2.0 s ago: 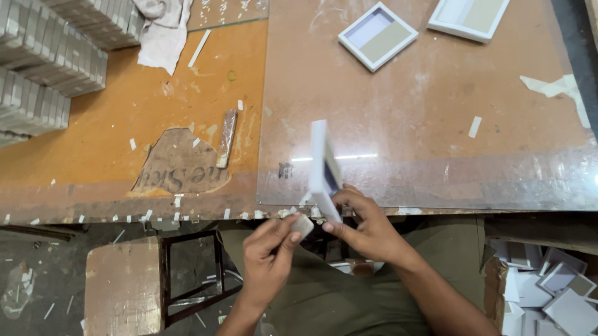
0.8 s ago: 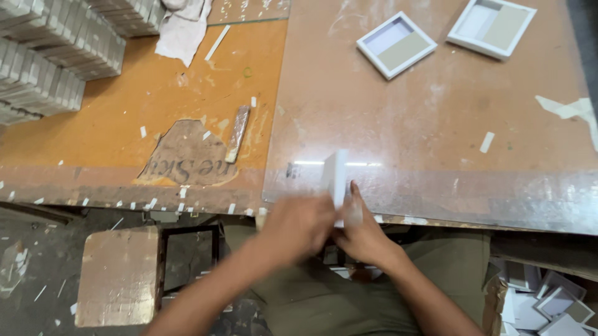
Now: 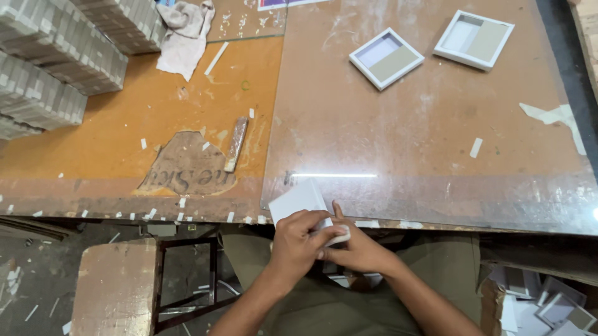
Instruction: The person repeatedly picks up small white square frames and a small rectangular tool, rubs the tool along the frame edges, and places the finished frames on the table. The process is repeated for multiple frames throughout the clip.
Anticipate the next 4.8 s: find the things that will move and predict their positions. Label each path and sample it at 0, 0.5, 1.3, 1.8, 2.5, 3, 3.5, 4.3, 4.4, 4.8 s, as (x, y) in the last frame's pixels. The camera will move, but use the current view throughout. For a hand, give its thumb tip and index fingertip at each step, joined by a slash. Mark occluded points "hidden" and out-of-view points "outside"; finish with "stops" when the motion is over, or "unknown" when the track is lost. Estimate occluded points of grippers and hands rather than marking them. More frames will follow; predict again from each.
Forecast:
small flat rubbing tool: (336, 233) (298, 164) (288, 149) (336, 146) hidden hidden (295, 154) (288, 147) (294, 151) (328, 149)
white square box frame: (301, 207) (326, 196) (330, 187) (348, 182) (352, 177) (349, 184) hidden hidden hidden (545, 304)
white square box frame: (386, 59) (386, 59) (386, 59) (386, 59) (386, 59) (386, 59) (386, 59) (348, 127) (352, 157) (343, 191)
left hand: (342, 232)/(330, 214) (292, 173)/(290, 157) (281, 149)/(281, 137) (335, 148)/(334, 146) (335, 170)/(335, 170) (346, 221)/(358, 214) (290, 163)/(289, 156) (291, 159)/(285, 149) (294, 161)/(288, 145) (321, 156)/(327, 138)
right hand: (316, 256)/(311, 238) (335, 222)/(332, 188) (341, 211)/(340, 186) (348, 223)/(395, 160) (356, 216)/(395, 165) (367, 223)/(398, 169) unknown

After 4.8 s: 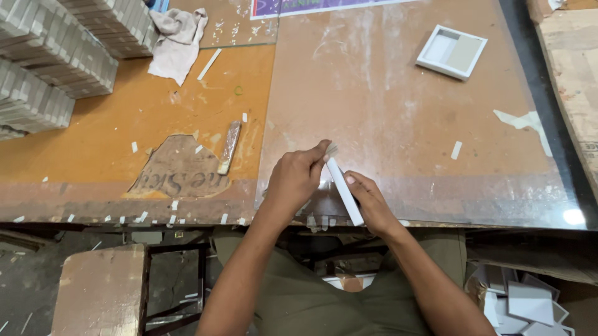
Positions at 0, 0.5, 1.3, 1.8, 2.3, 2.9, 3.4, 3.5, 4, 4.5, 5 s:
small flat rubbing tool: (329, 150) (348, 187) (306, 156) (354, 225) (338, 195) (349, 191) (316, 162) (317, 164) (332, 200) (316, 213) (341, 205)
white square box frame: (344, 191) (348, 195) (333, 189) (342, 190) (331, 177) (349, 197) (334, 202) (334, 201) (320, 207) (309, 190) (318, 193)
left hand: (323, 158)/(327, 141) (342, 199)/(342, 191) (308, 164)/(305, 147) (346, 233)/(354, 214) (330, 207)/(339, 182) (343, 201)/(349, 180) (315, 172)/(315, 151) (317, 178)/(319, 158) (333, 216)/(334, 193) (330, 220)/(318, 202) (349, 214)/(338, 186)
right hand: (348, 178)/(338, 188) (348, 173)/(335, 177) (343, 220)/(331, 197) (353, 226)/(336, 200) (341, 223)/(331, 207) (354, 232)/(340, 205) (333, 225)/(336, 215) (332, 223)/(335, 213) (343, 226)/(331, 218) (335, 230)/(329, 217) (346, 220)/(330, 205)

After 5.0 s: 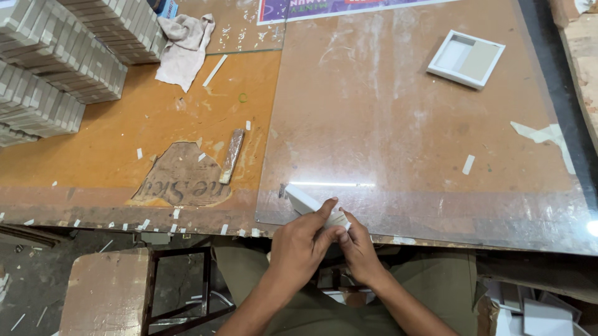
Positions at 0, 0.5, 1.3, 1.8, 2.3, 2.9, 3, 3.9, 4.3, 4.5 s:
small flat rubbing tool: (336, 219) (255, 174) (351, 177) (338, 197) (306, 155) (309, 169) (312, 170) (333, 150) (331, 158) (330, 160)
white square box frame: (313, 205) (320, 206) (338, 189) (339, 189) (570, 307) hidden hidden hidden hidden hidden
white square box frame: (465, 60) (465, 60) (465, 60) (465, 60) (465, 60) (416, 43) (408, 49) (356, 164) stops
left hand: (344, 229)/(334, 199) (260, 184)/(257, 172) (349, 182)/(355, 174) (329, 198)/(329, 196) (305, 160)/(304, 156) (308, 177)/(306, 171) (310, 178)/(308, 170) (326, 159)/(331, 148) (325, 166)/(327, 156) (338, 206)/(343, 196)
right hand: (342, 233)/(327, 216) (333, 222)/(336, 213) (333, 221)/(366, 169) (336, 224)/(361, 174) (537, 309)/outside (391, 84)/(402, 76) (395, 88)/(401, 84) (359, 205)/(378, 194) (360, 207)/(381, 196) (364, 206)/(384, 194)

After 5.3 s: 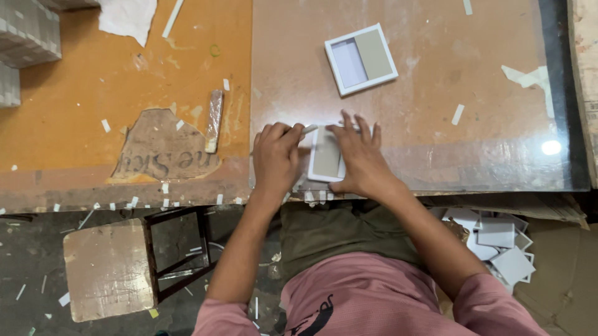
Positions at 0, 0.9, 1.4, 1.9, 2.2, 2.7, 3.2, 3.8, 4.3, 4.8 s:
small flat rubbing tool: (306, 131) (280, 163) (267, 179) (256, 152) (270, 136) (303, 151) (333, 120) (278, 95) (337, 162) (333, 154)
white square box frame: (335, 154) (331, 145) (334, 146) (331, 151) (329, 150) (342, 138) (347, 164) (339, 155) (327, 154) (322, 149)
left hand: (296, 140)/(303, 126) (290, 169)/(295, 154) (307, 176)/(319, 162) (298, 148)/(303, 132) (307, 146)/(316, 136) (296, 164)/(297, 141) (322, 141)/(331, 113) (275, 112)/(279, 96) (320, 163)/(327, 149) (321, 164)/(328, 142)
right hand: (330, 186)/(330, 126) (327, 185)/(335, 114) (324, 187)/(333, 116) (328, 192)/(340, 117) (327, 188)/(337, 124) (346, 158)/(343, 151) (390, 142)/(327, 139) (341, 172)/(330, 148) (339, 183)/(329, 174) (327, 191)/(322, 171)

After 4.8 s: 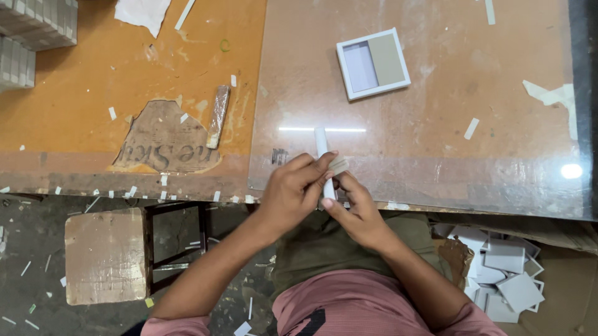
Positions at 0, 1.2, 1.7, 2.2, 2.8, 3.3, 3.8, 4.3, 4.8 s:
small flat rubbing tool: (336, 166) (352, 198) (273, 113) (291, 115) (291, 145) (291, 170) (252, 183) (303, 168) (322, 116)
white square box frame: (324, 161) (320, 163) (327, 171) (343, 155) (347, 154) (346, 157) hidden hidden hidden
white square box frame: (373, 64) (373, 64) (373, 64) (373, 64) (373, 64) (373, 64) (373, 64) (346, 129) (346, 164)
left hand: (323, 175)/(332, 153) (339, 206)/(349, 185) (271, 121)/(272, 105) (338, 120)/(339, 113) (332, 166)/(340, 155) (324, 197)/(338, 190) (293, 186)/(293, 172) (298, 180)/(303, 151) (329, 150)/(332, 110)
right hand: (328, 202)/(325, 181) (325, 197)/(331, 178) (329, 190)/(333, 180) (332, 196)/(383, 141) (337, 197)/(382, 144) (344, 196)/(393, 146) (445, 206)/(495, 170) (361, 155)/(354, 137) (366, 187)/(354, 172)

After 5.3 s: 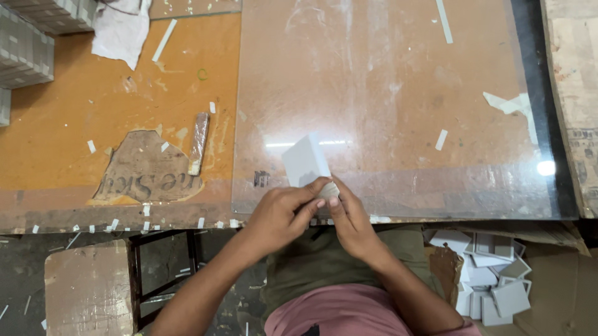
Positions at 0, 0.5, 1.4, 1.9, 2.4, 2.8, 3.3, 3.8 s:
small flat rubbing tool: (327, 190) (261, 138) (313, 208) (267, 153) (300, 197) (283, 155) (297, 201) (309, 232)
white square box frame: (307, 165) (307, 183) (294, 181) (301, 190) (291, 175) (306, 187) (299, 207) (292, 213)
left hand: (319, 202)/(328, 178) (262, 157)/(269, 131) (305, 221)/(311, 193) (266, 153)/(271, 139) (311, 212)/(306, 190) (288, 179)/(283, 148) (301, 203)/(299, 182) (305, 236)/(303, 211)
right hand: (331, 202)/(319, 184) (326, 209)/(317, 188) (310, 216)/(309, 205) (308, 211)/(307, 197) (313, 229)/(306, 179) (313, 207)/(307, 187) (306, 227)/(310, 190) (304, 244)/(306, 228)

